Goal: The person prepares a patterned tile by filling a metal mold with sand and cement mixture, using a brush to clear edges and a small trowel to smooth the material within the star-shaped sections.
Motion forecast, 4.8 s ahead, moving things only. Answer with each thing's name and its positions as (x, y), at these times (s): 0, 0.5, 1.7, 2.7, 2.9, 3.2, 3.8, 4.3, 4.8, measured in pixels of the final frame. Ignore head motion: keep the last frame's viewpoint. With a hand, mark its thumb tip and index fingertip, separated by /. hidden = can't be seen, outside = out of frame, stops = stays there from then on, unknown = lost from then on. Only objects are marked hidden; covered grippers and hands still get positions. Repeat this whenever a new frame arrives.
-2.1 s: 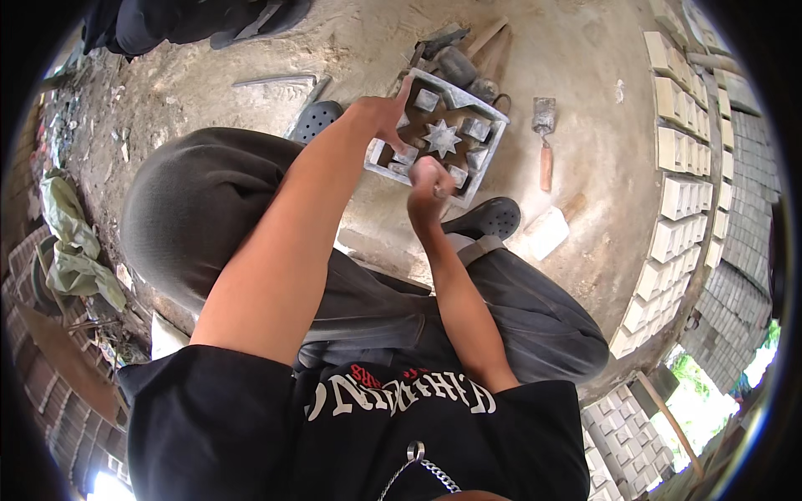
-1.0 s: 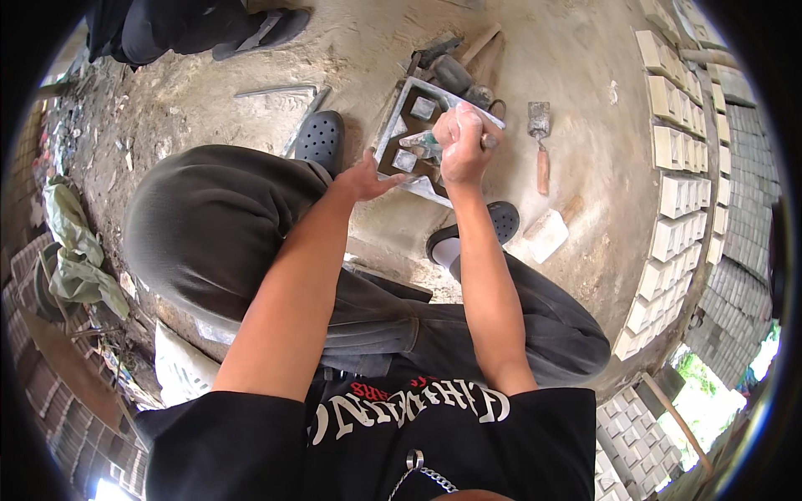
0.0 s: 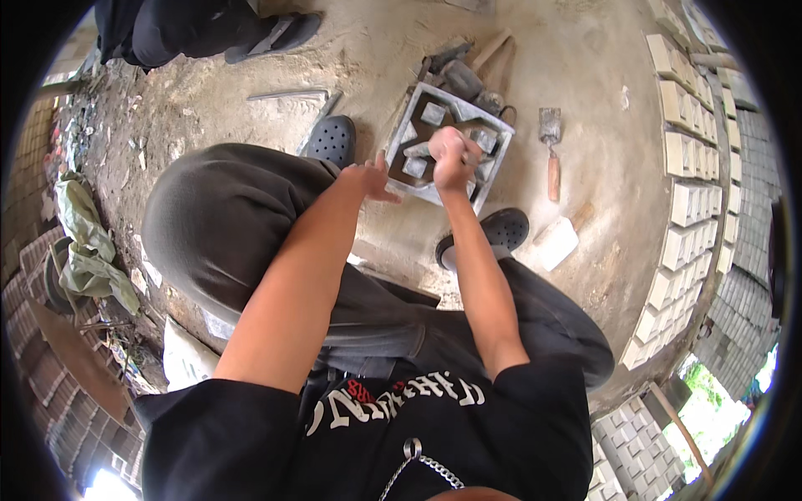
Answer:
green-handled tamping tool with a flat head: (424, 149) (444, 135) (430, 151) (447, 125) (441, 128) (428, 140) (439, 137) (429, 145) (433, 148)
right hand: (450, 134)/(446, 156) (496, 102)/(479, 134) (453, 114)/(449, 149) (476, 95)/(467, 128) (456, 96)/(457, 126) (430, 120)/(427, 128) (447, 114)/(445, 134) (424, 126)/(424, 138) (426, 136)/(421, 145)

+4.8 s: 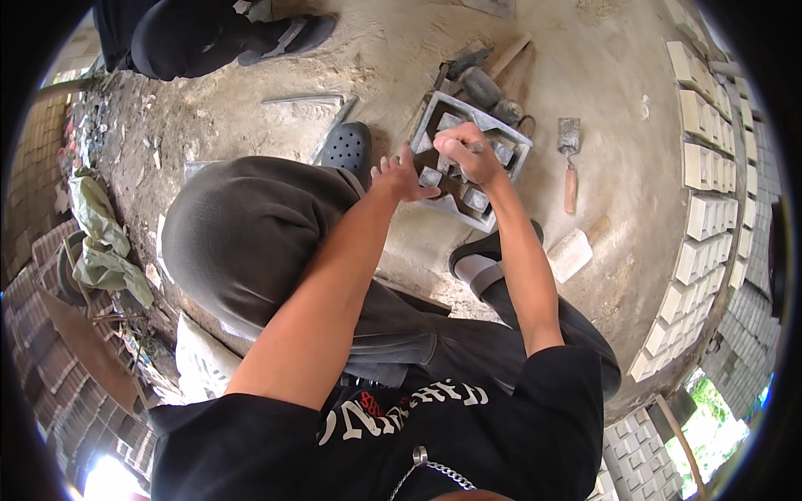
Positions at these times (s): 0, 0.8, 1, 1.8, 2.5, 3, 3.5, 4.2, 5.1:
green-handled tamping tool with a flat head: (446, 159) (447, 154) (440, 151) (449, 166) (438, 164) (442, 167) (439, 165) (542, 148) (487, 130)
right hand: (439, 147)/(435, 155) (469, 115)/(455, 141) (454, 109)/(449, 131) (462, 137)/(458, 164) (438, 140)/(443, 159) (441, 146)/(445, 168) (453, 140)/(444, 163) (601, 137)/(575, 168) (529, 106)/(500, 133)

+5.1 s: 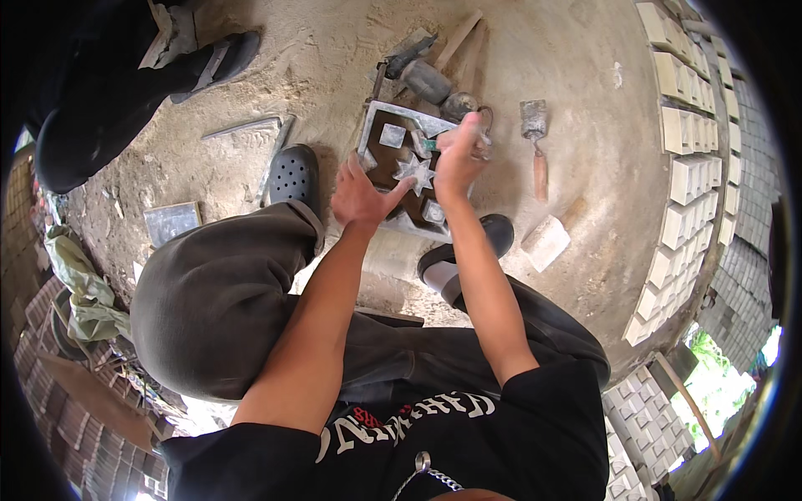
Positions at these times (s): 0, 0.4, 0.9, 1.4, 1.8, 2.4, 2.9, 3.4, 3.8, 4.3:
green-handled tamping tool with a flat head: (431, 145) (424, 145) (437, 142) (421, 148) (439, 143) (440, 137) (448, 157) (461, 160) (447, 160) (477, 187)
right hand: (477, 109)/(447, 145) (461, 107)/(441, 144) (486, 98)/(461, 138) (453, 101)/(439, 138) (474, 101)/(449, 139) (442, 92)/(457, 123) (468, 123)/(459, 147) (486, 123)/(472, 149) (470, 129)/(457, 153) (515, 169)/(504, 194)

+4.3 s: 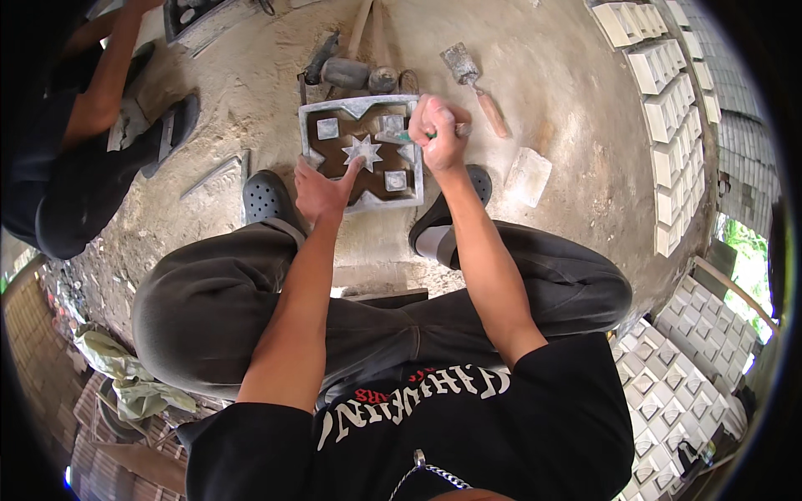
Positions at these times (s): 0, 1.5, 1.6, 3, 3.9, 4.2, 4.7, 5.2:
green-handled tamping tool with a flat head: (403, 134) (395, 145) (394, 145) (399, 167) (396, 170) (379, 178) stops
left hand: (361, 163)/(299, 159) (365, 162)/(303, 159) (364, 162)/(302, 158) (328, 143)/(312, 150) (357, 206)/(305, 157) (360, 210)/(305, 157) stops
right hand: (430, 101)/(433, 130) (401, 114)/(414, 139) (399, 114)/(412, 139) (423, 134)/(423, 163) (405, 136)/(407, 159) (384, 164)/(387, 176) (394, 154)/(402, 178) (386, 163)/(395, 182)

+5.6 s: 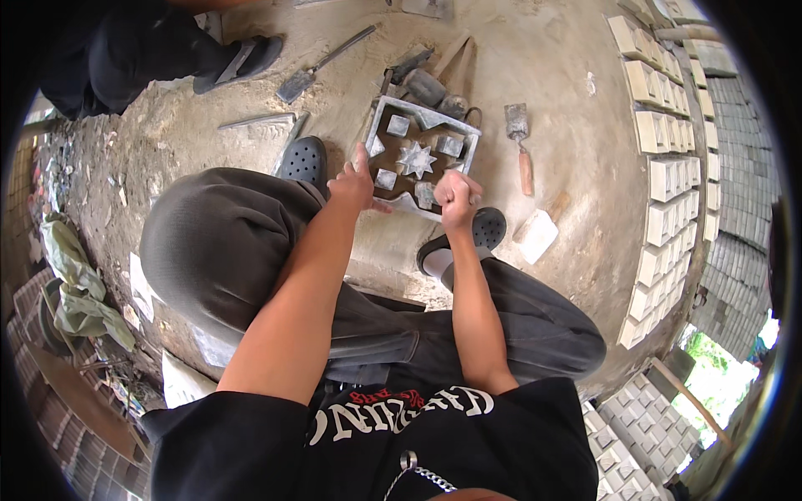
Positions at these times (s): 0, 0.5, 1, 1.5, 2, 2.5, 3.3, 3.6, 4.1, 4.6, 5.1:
green-handled tamping tool with a flat head: (431, 194) (424, 187) (416, 186) (403, 185) (404, 181) (403, 170) (409, 159) (497, 163) (518, 182) (502, 174) (501, 173)
left hand: (391, 212)/(359, 143) (392, 214)/(357, 145) (392, 214)/(360, 146) (392, 216)/(360, 149) (391, 213)/(361, 146) (387, 210)/(364, 146) (382, 208)/(359, 143) (392, 192)/(373, 128) (398, 211)/(397, 157) (419, 189)/(422, 137) (424, 216)/(444, 174)
right hand: (453, 175)/(452, 195) (442, 174)/(441, 195) (437, 173)/(434, 195) (420, 167)/(411, 186) (420, 161)/(412, 179) (389, 155)/(396, 171) (401, 144)/(406, 164) (542, 144)/(529, 162) (529, 193)/(527, 185) (516, 199)/(508, 189) (520, 203)/(509, 194)

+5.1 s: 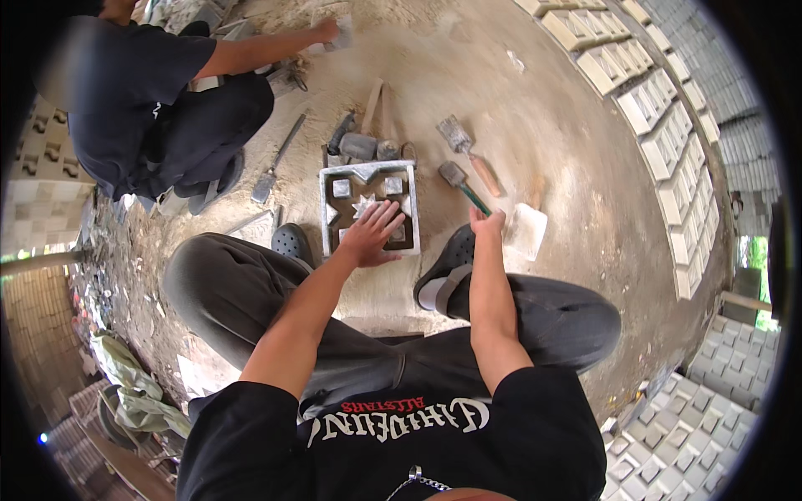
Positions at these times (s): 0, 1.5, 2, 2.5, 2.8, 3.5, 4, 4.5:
small trowel with a wooden handle: (470, 154) (445, 125) (398, 59) (379, 31) (371, 22) (382, 30) (387, 46) (409, 75)
left hand: (400, 256)/(401, 213) (375, 200)/(355, 164) (376, 204)/(357, 168) (377, 205)/(360, 174) (378, 207)/(362, 178) (377, 202)/(359, 174) (376, 202)/(357, 168) (366, 187)/(353, 160)
right hand: (501, 209)/(490, 206) (452, 139)/(460, 138) (399, 65)/(410, 79) (381, 34)/(390, 46) (376, 26)/(383, 35) (381, 34)/(387, 36) (392, 54)/(397, 55) (431, 92)/(435, 84)

